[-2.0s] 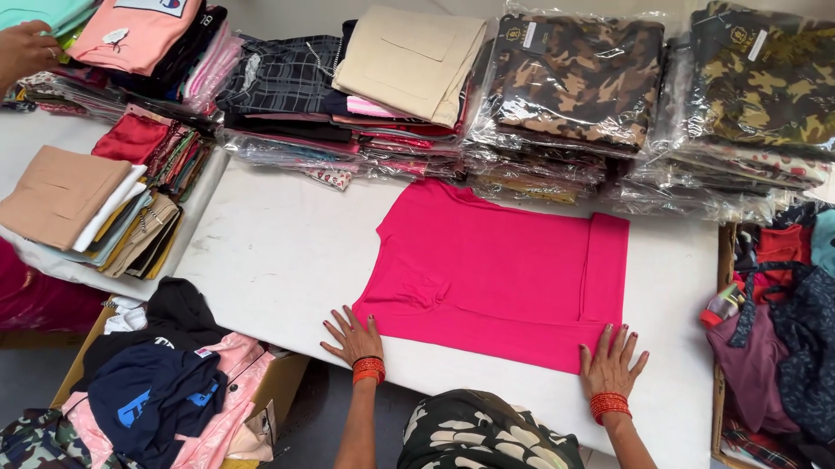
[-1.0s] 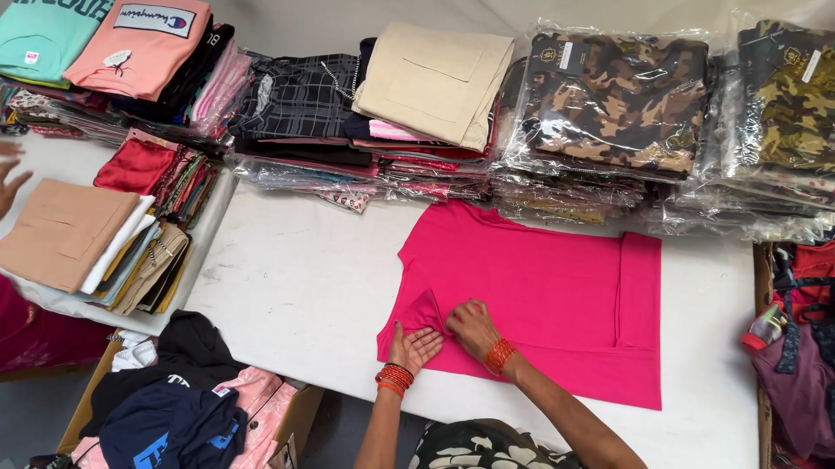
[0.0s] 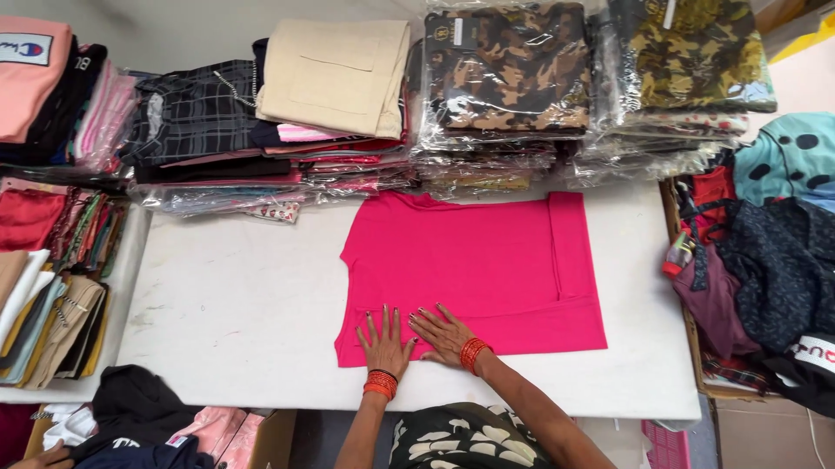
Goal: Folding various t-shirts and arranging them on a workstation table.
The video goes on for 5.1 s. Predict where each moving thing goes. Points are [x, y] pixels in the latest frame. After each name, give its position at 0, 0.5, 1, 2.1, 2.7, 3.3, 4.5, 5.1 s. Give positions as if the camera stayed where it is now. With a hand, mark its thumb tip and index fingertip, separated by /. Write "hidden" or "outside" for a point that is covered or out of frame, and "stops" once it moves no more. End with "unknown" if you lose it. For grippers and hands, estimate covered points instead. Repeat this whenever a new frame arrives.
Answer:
bright pink printed t-shirt: [470, 279] [469, 276] [469, 276] [472, 289] [469, 305] [469, 299] stops
left hand: [418, 336]/[396, 306] [420, 332]/[399, 304] [388, 257]/[384, 238] [397, 231]/[403, 211] [390, 265]/[395, 262] [399, 308]/[399, 293] [380, 324]/[391, 317] [351, 247]/[337, 238]
right hand: [418, 360]/[408, 323] [556, 327]/[567, 293] [579, 240]/[577, 210] [575, 232]/[566, 208] [587, 272]/[579, 258] [581, 280]/[579, 267] [580, 282]/[576, 269] [554, 258]/[564, 231]

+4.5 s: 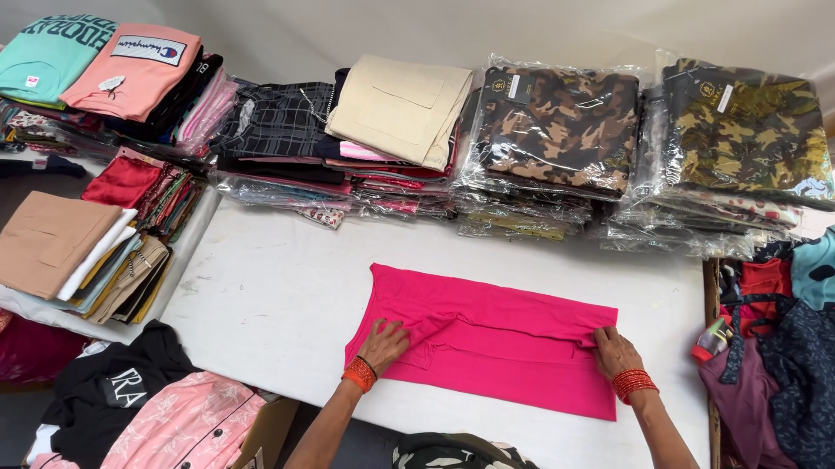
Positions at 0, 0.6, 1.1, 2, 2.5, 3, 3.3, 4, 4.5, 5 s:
left hand: [391, 346]/[403, 341] [380, 268]/[369, 256] [377, 265]/[380, 261] [412, 287]/[398, 261] [411, 297]/[404, 282] [406, 352]/[399, 326] [396, 344]/[392, 334] [398, 298]/[396, 296] [429, 320]/[418, 294] [434, 342]/[421, 314]
right hand: [599, 349]/[597, 335] [574, 319]/[589, 294] [569, 332]/[594, 304] [583, 315]/[601, 295] [544, 312]/[561, 290] [432, 332]/[429, 323] [439, 332]/[437, 327] [448, 304]/[452, 294] [422, 335]/[430, 302] [610, 347]/[645, 350]

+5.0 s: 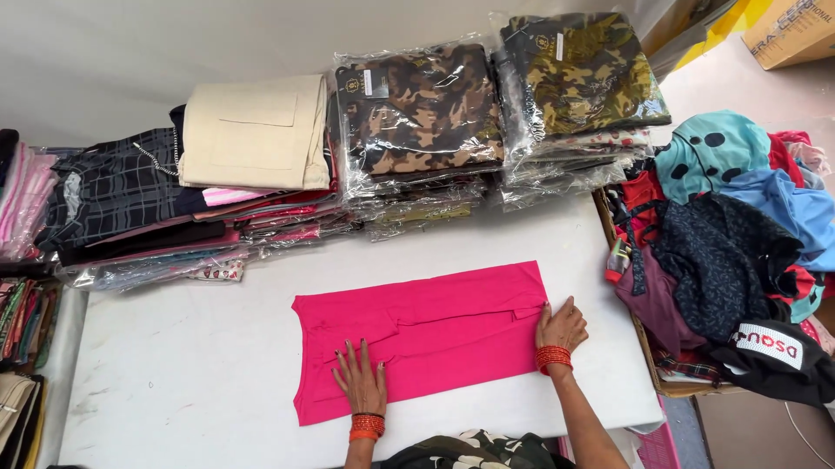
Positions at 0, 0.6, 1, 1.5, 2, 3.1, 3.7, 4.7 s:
bright pink printed t-shirt: [420, 339] [436, 335] [438, 338] [489, 338] [508, 339] [442, 344] stops
left hand: [383, 360]/[362, 339] [437, 379]/[413, 355] [441, 345]/[425, 322] [499, 352]/[490, 330] [487, 332]/[488, 317] [331, 450]/[359, 433] [374, 367]/[372, 355] [382, 313]/[388, 293]
right hand: [541, 301]/[570, 292] [544, 303]/[559, 308] [544, 305]/[545, 307] [606, 307]/[608, 303] [625, 311]/[623, 308] [405, 340]/[416, 320] [477, 312]/[480, 296] [493, 293]/[490, 279]

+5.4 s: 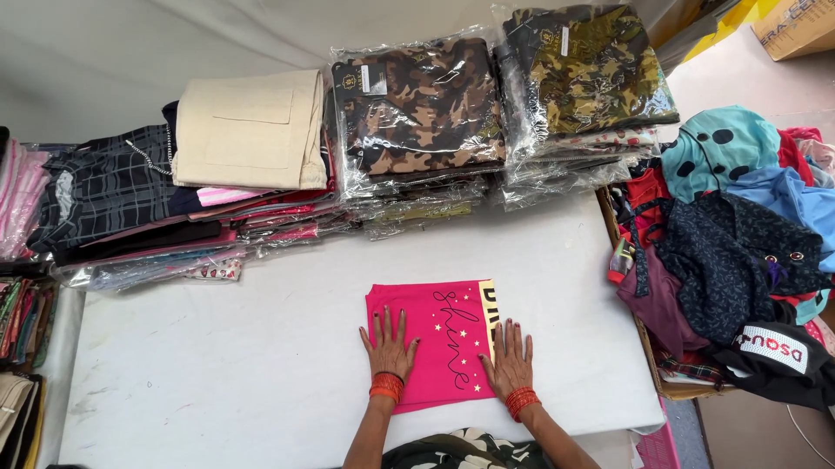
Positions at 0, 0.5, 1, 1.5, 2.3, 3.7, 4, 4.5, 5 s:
bright pink printed t-shirt: [434, 343] [437, 340] [443, 334] [474, 394] [462, 351] [459, 350] [459, 350] [455, 348] [450, 350]
left hand: [419, 336]/[403, 308] [404, 412]/[397, 379] [380, 387]/[393, 371] [388, 367]/[393, 353] [452, 401]/[453, 372] [409, 314]/[401, 293] [412, 360]/[404, 340] [412, 420]/[399, 412] [406, 425]/[389, 397]
right hand: [478, 354]/[496, 323] [503, 404]/[502, 370] [519, 380]/[505, 371] [557, 335]/[547, 330] [510, 379]/[514, 345] [488, 303]/[494, 275] [475, 360]/[476, 323] [496, 400]/[501, 360] [492, 418]/[483, 383]

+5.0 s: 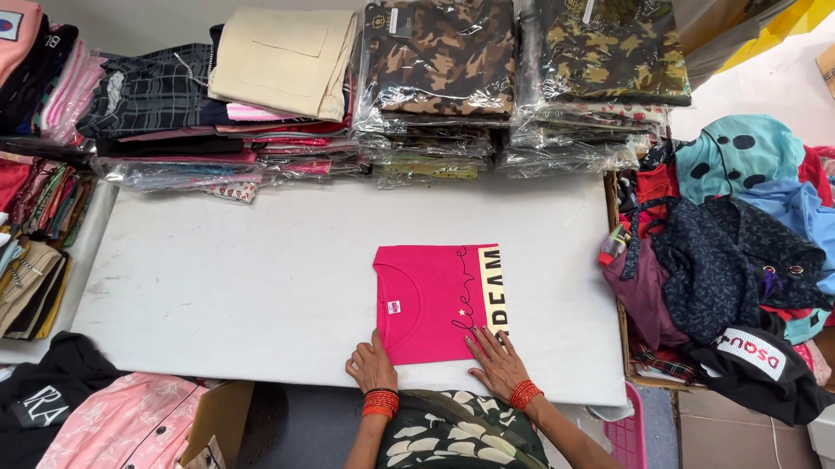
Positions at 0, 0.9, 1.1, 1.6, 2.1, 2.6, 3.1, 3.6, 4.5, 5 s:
bright pink printed t-shirt: [441, 302] [444, 309] [444, 309] [440, 306] [448, 330] [366, 268] [245, 124] [286, 81] [285, 61] [285, 61]
left hand: [386, 360]/[376, 332] [435, 312]/[427, 286] [440, 323]/[433, 298] [481, 376]/[486, 377] [446, 327]/[470, 314] [357, 243]/[391, 225] [209, 73]/[259, 59] [197, 60]/[235, 67] [324, 179]/[311, 156] unknown
right hand: [467, 370]/[465, 337] [500, 309]/[523, 285] [496, 331]/[516, 306] [483, 305]/[495, 294] [481, 327]/[484, 296] [426, 258]/[432, 228] [317, 123]/[335, 93] [364, 85]/[377, 68] [366, 163]/[349, 134] [535, 336]/[547, 320]

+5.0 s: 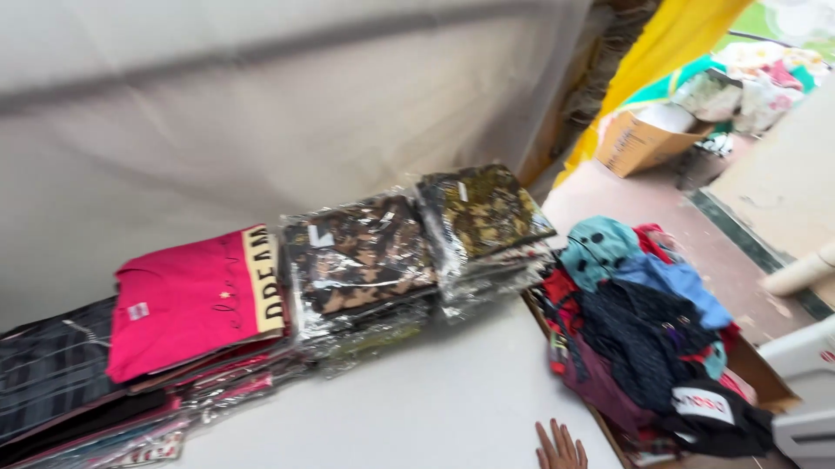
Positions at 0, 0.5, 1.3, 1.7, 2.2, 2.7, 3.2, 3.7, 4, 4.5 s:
black t-shirt with white logo patch: [718, 419] [798, 381] [795, 379] outside outside outside outside outside outside outside
right hand: [531, 441]/[532, 417] [654, 367]/[667, 345] [660, 352]/[671, 353] outside/[447, 459] [498, 408]/[494, 395] [471, 449]/[454, 422] [508, 355]/[507, 346] [607, 294]/[615, 290] [595, 267]/[601, 261] [598, 298]/[601, 289]

